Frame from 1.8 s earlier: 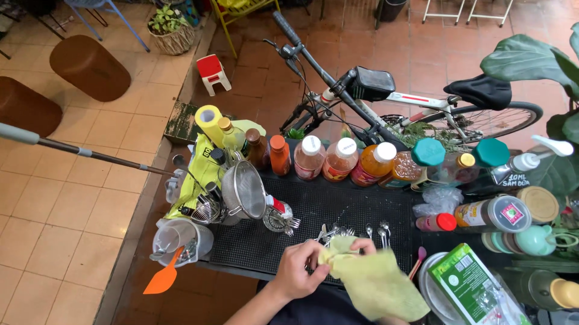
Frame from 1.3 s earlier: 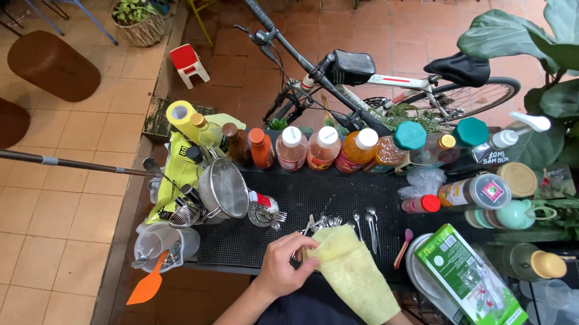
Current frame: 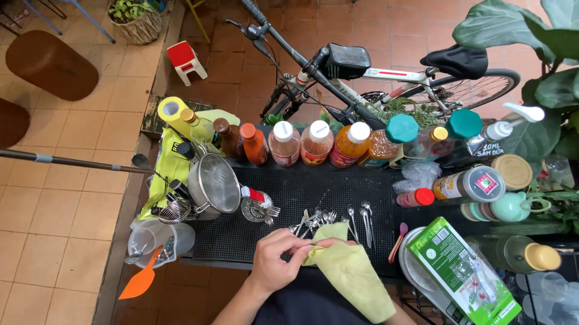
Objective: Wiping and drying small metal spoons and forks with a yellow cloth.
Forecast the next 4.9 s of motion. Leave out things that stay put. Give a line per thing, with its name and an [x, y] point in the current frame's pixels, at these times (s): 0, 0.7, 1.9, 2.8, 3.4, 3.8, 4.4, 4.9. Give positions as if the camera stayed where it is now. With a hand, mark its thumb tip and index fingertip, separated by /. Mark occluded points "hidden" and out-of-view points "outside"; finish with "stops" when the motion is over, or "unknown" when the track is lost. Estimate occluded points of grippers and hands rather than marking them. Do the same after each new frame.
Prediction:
yellow cloth: [349, 274] [349, 288] [324, 267] [319, 270] [322, 271] [323, 273] [350, 270] [360, 265]
small metal fork: [314, 245] [308, 254] [299, 247] [298, 247] [306, 251] [298, 254] hidden hidden
left hand: [309, 247]/[307, 244] [295, 249]/[292, 247] [285, 239]/[284, 238] [286, 238]/[284, 237] [301, 252]/[298, 250] [289, 248]/[286, 246] [321, 271]/[324, 253] [329, 277]/[330, 267]
right hand: [328, 260]/[322, 247] [330, 273]/[328, 272] [316, 259]/[311, 248] [310, 270]/[306, 255] [320, 264]/[315, 251] [312, 289]/[311, 260] [336, 268]/[336, 250] [349, 257]/[352, 241]

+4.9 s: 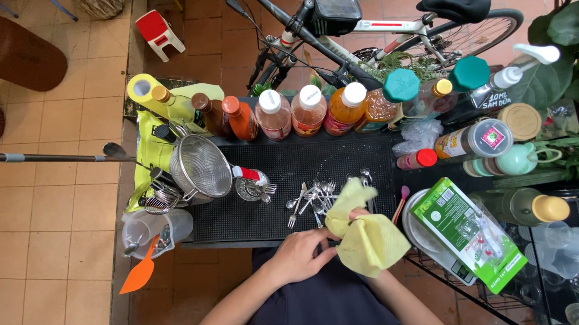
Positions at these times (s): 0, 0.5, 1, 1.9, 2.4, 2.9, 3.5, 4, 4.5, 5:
yellow cloth: [365, 235] [355, 237] [352, 237] [333, 229] [332, 241] [335, 252] [335, 251] [368, 216] [334, 233] [382, 219]
small metal fork: hidden hidden hidden [314, 239] [308, 240] [303, 241] [306, 239] [289, 226] [299, 232] [300, 210]
left hand: [334, 252]/[335, 241] [327, 245]/[324, 247] [319, 245]/[317, 243] [308, 240]/[307, 249] [298, 239]/[304, 231] [290, 232]/[294, 237] [294, 232]/[296, 239] [274, 223]/[281, 230] [292, 230]/[292, 235] [300, 219]/[298, 224]
right hand: [353, 228]/[355, 211] [350, 232]/[351, 218] [348, 228]/[349, 219] [333, 234]/[333, 221] [334, 237]/[337, 232] [333, 240]/[336, 240] [326, 240]/[323, 233] [350, 215]/[355, 207] [325, 232]/[323, 217] [374, 214]/[365, 209]

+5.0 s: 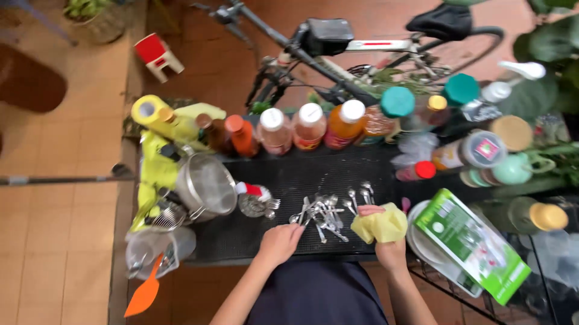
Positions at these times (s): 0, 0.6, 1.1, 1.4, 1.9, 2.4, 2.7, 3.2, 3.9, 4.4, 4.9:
yellow cloth: [382, 225] [346, 233] [343, 226] [316, 206] [315, 258] [302, 278] [290, 291] [286, 300] outside [277, 322] [300, 299]
small metal fork: hidden [263, 209] [260, 223] [295, 243] [289, 252] [280, 272] [252, 290] [250, 304] outside [240, 320] [254, 297]
left hand: [301, 228]/[299, 234] [266, 218]/[266, 212] [253, 228]/[245, 229] [291, 244]/[285, 240] [280, 247]/[273, 246] [268, 284]/[260, 287] [226, 296]/[221, 298] outside outside [216, 323]/[215, 323] [225, 293]/[224, 295]
right hand: [374, 220]/[365, 215] [348, 227]/[333, 224] [354, 219]/[341, 206] [319, 232]/[304, 225] [307, 263]/[304, 255] [294, 282]/[286, 277] [282, 298]/[275, 285] [277, 306]/[271, 294] outside/[240, 324] outside/[263, 316] [286, 304]/[284, 293]

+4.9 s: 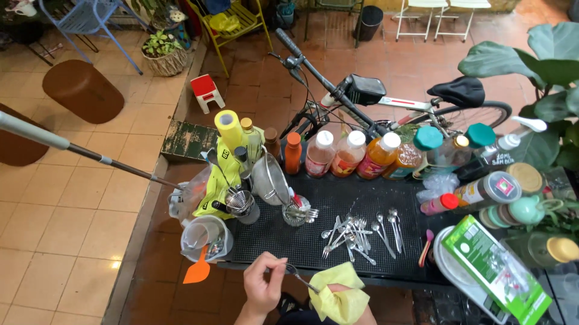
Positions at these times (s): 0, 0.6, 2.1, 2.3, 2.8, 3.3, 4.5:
yellow cloth: [338, 294] [364, 250] [355, 227] [357, 217] [356, 219] [359, 234] [359, 230]
small metal fork: [301, 279] [344, 237] [349, 213] [344, 207] [348, 208] [336, 217] hidden
left hand: [284, 261]/[284, 263] [335, 219]/[334, 220] [348, 210]/[352, 199] [341, 198]/[345, 192] [344, 203]/[348, 197] [327, 206]/[332, 202] [365, 208]/[369, 202]
right hand: [325, 298]/[323, 287] [358, 248]/[354, 239] [355, 228]/[347, 227] [357, 221]/[347, 220] [358, 223]/[350, 219] [353, 229]/[345, 230] [357, 227]/[351, 227]

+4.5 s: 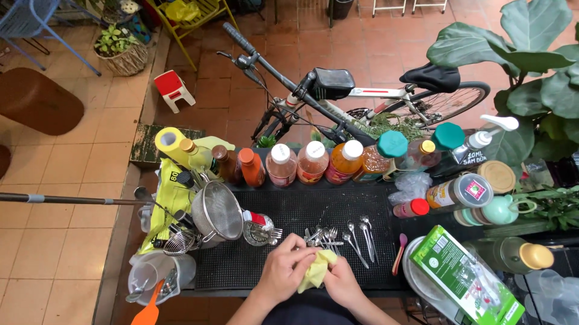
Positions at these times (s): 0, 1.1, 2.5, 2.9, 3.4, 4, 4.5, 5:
yellow cloth: [317, 268] [338, 237] [327, 244] [351, 232] [324, 250] [316, 269] [325, 284] [321, 297]
small metal fork: hidden hidden hidden [322, 264] [311, 265] [298, 267] [302, 274] hidden
left hand: [312, 257]/[317, 249] [316, 274]/[319, 282] [319, 271]/[324, 282] [321, 272]/[323, 286] [311, 275]/[310, 277] [297, 264]/[293, 259] [285, 257]/[286, 255] [317, 279]/[322, 274]
right hand: [314, 264]/[308, 264] [332, 250]/[330, 245] [322, 256]/[316, 260] [349, 243]/[349, 232] [322, 263]/[318, 258] [316, 288]/[310, 287] [322, 291]/[313, 291] [318, 294]/[311, 291]

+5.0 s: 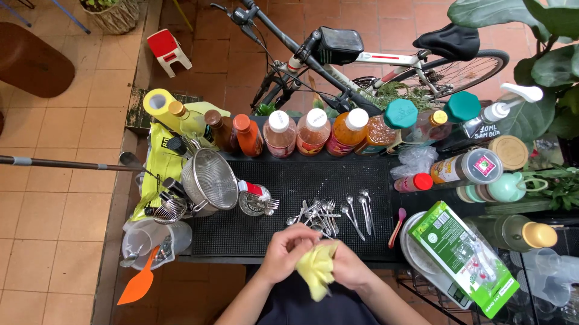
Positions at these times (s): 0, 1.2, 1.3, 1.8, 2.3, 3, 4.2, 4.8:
yellow cloth: [317, 268] [334, 227] [320, 237] [296, 247] [290, 249] [298, 256] [303, 243] [301, 244]
small metal fork: hidden [312, 258] [316, 236] [277, 245] [273, 250] [283, 247] [281, 237] [274, 237]
left hand: [313, 250]/[318, 246] [310, 264]/[307, 271] [302, 262]/[299, 268] [269, 250]/[271, 236] [265, 249]/[262, 250] [276, 246]/[281, 248] [269, 226]/[270, 218] [262, 225]/[258, 218]
right hand: [314, 265]/[307, 262] [328, 242]/[329, 222] [314, 249]/[310, 236] [301, 262]/[289, 259] [302, 268]/[283, 257] [299, 252]/[289, 250] [304, 258]/[291, 246] [300, 260]/[289, 247]

